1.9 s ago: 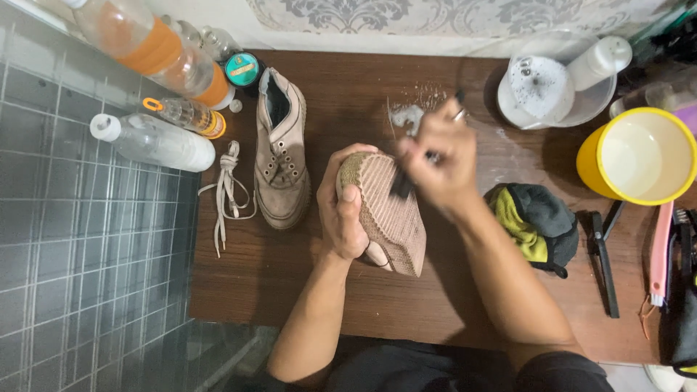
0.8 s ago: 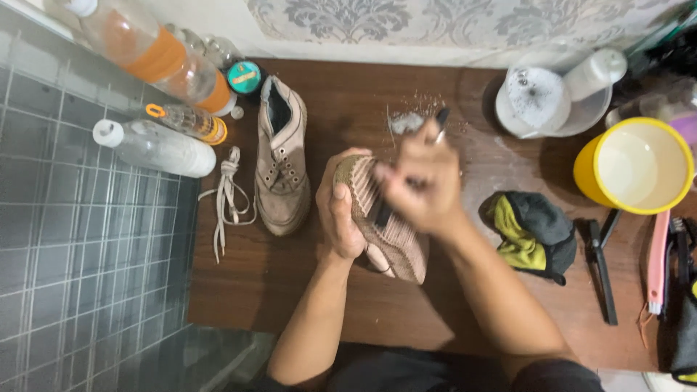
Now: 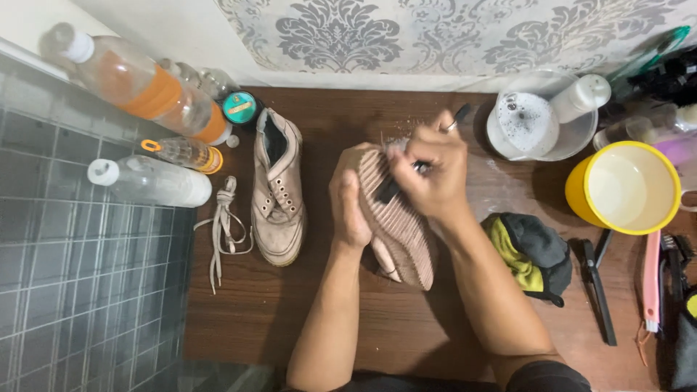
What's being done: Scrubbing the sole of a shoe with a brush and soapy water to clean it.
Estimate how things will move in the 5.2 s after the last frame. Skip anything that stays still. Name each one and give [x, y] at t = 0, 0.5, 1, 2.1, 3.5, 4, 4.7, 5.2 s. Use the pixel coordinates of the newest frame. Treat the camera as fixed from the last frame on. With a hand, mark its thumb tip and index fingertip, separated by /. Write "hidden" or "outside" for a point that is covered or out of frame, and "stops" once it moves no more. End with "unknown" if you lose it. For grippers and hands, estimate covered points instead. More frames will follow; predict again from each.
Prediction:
beige sneaker with ribbed sole: [396, 220] [390, 220] [387, 222] [382, 225] [385, 225] [385, 226] stops
black scrubbing brush: [420, 157] [429, 144] [427, 137] [407, 148] [418, 126] [419, 121] [401, 144] [393, 148]
left hand: [353, 172]/[388, 148] [334, 180]/[371, 152] [333, 185]/[369, 155] [328, 186]/[367, 156] [331, 188]/[367, 163] [331, 186]/[366, 165] [326, 189]/[362, 165] [330, 193]/[374, 173]
right hand: [386, 151]/[409, 175] [399, 133]/[416, 162] [396, 126]/[419, 153] [377, 140]/[394, 164] [388, 113]/[419, 148] [389, 110]/[415, 145] [366, 142]/[375, 176] [353, 149]/[380, 174]

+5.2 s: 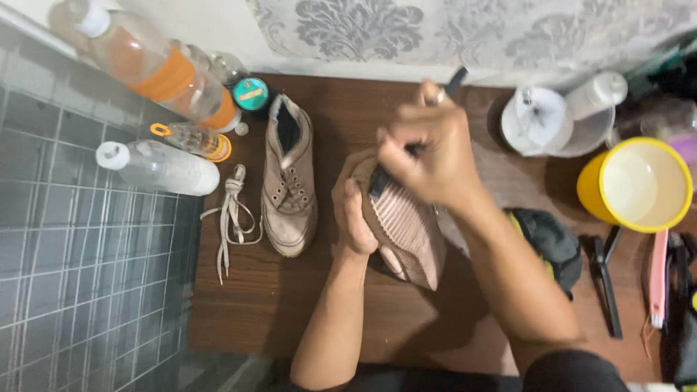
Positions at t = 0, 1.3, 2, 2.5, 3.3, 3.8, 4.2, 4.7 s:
black scrubbing brush: [417, 138] [415, 172] [452, 145] [582, 102] [643, 96] [432, 126] [418, 129] [423, 125]
left hand: [352, 183]/[395, 164] [346, 174]/[390, 154] [334, 180]/[375, 151] [330, 171]/[368, 152] [367, 153]/[388, 150] [366, 154]/[394, 145] [365, 152]/[393, 147] [362, 161]/[390, 156]
right hand: [376, 138]/[401, 165] [380, 171]/[401, 198] [420, 137]/[432, 165] [553, 71]/[556, 105] [618, 93]/[618, 100] [406, 121]/[416, 142] [386, 128]/[395, 145] [398, 123]/[402, 138]

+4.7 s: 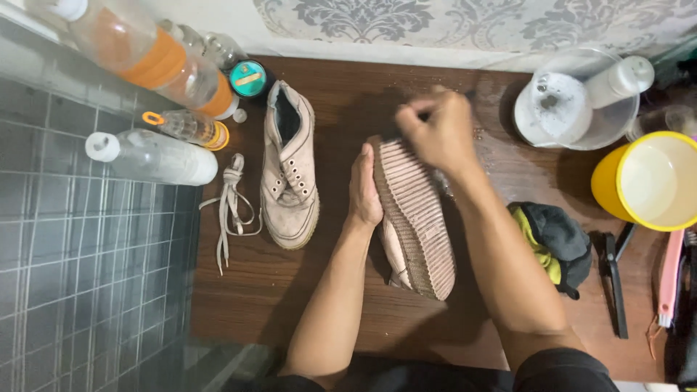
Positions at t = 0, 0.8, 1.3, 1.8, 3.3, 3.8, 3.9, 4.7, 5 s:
black scrubbing brush: [427, 115] [442, 112] [417, 140] [407, 136] [409, 146] [464, 127] [424, 148] [412, 149] [407, 150]
left hand: [362, 153]/[392, 147] [355, 154]/[386, 146] [347, 149]/[394, 146] [344, 154]/[383, 137] [344, 162]/[374, 155] [341, 159]/[377, 143] [343, 160]/[385, 145] [336, 159]/[375, 148] [334, 162]/[373, 146]
right hand: [400, 113]/[405, 129] [412, 106]/[417, 117] [385, 144]/[390, 158] [368, 134]/[386, 158] [376, 148]/[384, 165] [422, 123]/[437, 143] [388, 141]/[394, 163] [380, 152]/[383, 168] [374, 147]/[388, 175]

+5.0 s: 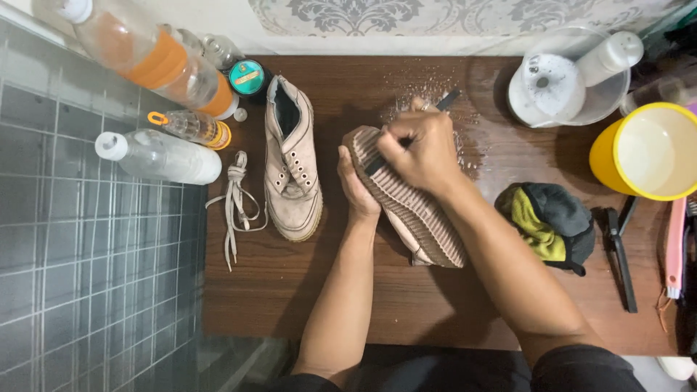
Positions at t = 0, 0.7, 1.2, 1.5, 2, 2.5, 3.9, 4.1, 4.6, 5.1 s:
beige sneaker with ribbed sole: [407, 200] [416, 196] [423, 197] [405, 201] [397, 207] [398, 201] [401, 204] [386, 204] [390, 191] [386, 152]
black scrubbing brush: [409, 134] [424, 124] [465, 108] [542, 90] [588, 81] hidden [457, 228] [466, 217] [459, 234] [449, 217]
left hand: [338, 148]/[376, 132] [343, 144]/[379, 133] [347, 141]/[379, 131] [337, 144]/[373, 132] [342, 141]/[390, 136] [351, 130]/[389, 123] [429, 274]/[379, 229] [399, 280]/[355, 216] [376, 214]/[305, 138] [386, 172]/[378, 135]
right hand: [378, 133]/[392, 159] [398, 125]/[409, 145] [429, 105]/[434, 119] [510, 71]/[508, 104] [589, 85]/[595, 81] unknown

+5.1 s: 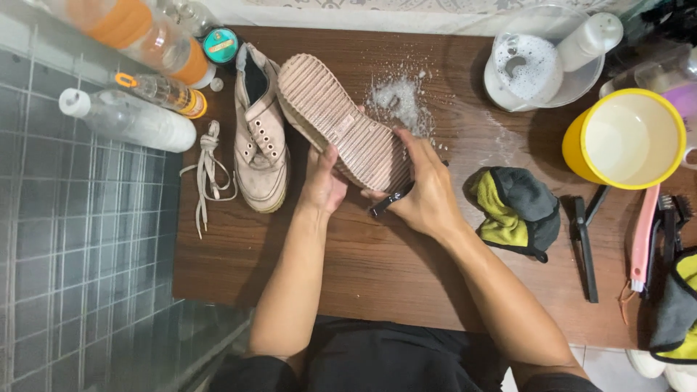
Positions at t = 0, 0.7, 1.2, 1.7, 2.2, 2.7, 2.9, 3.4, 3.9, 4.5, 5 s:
beige sneaker with ribbed sole: [343, 126] [329, 113] [332, 118] [333, 118] [329, 115] [324, 115] [323, 116] [321, 115] [333, 117] [335, 119] [329, 120]
black scrubbing brush: [403, 194] [432, 157] [443, 146] [450, 146] [421, 161] [428, 143] [428, 138] [403, 151] [432, 133] [434, 135] [410, 152]
left hand: [340, 145]/[341, 111] [344, 134]/[336, 98] [346, 132]/[335, 102] [345, 133]/[333, 102] [348, 132]/[334, 100] [333, 126]/[321, 96] [333, 126]/[319, 96] [336, 127]/[324, 94] [343, 132]/[328, 96] [343, 135]/[327, 99] [344, 135]/[330, 102]
right hand: [364, 193]/[396, 127] [399, 158]/[414, 175] [412, 142]/[424, 165] [414, 147]/[429, 168] [399, 154]/[410, 177] [401, 133]/[411, 160] [395, 133]/[406, 159] [376, 145]/[391, 170] [401, 129]/[413, 156] [401, 133]/[412, 159] [387, 144]/[396, 169]

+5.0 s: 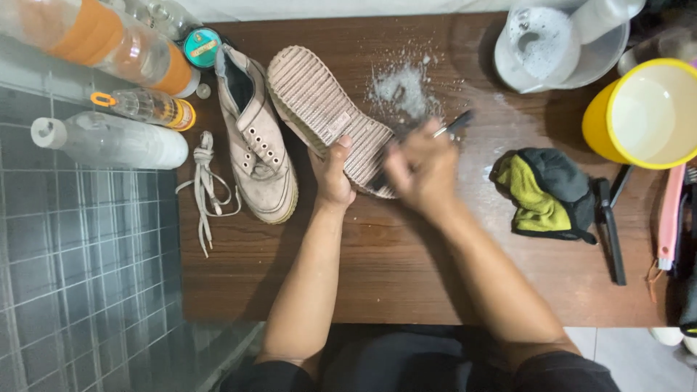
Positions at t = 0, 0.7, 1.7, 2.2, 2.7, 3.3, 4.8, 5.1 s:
black scrubbing brush: [421, 149] [443, 135] [434, 142] [466, 126] [432, 147] [593, 76] [539, 86] [429, 135]
left hand: [350, 138]/[331, 102] [349, 137]/[328, 101] [351, 133]/[326, 98] [348, 131]/[328, 96] [352, 132]/[334, 93] [347, 135]/[345, 104] [312, 121]/[320, 96] [334, 129]/[322, 99]
right hand: [396, 144]/[407, 169] [410, 135]/[421, 157] [405, 140]/[416, 167] [429, 124]/[432, 146] [410, 139]/[421, 165] [552, 44]/[552, 82] [514, 92]/[497, 83] [410, 140]/[409, 145]

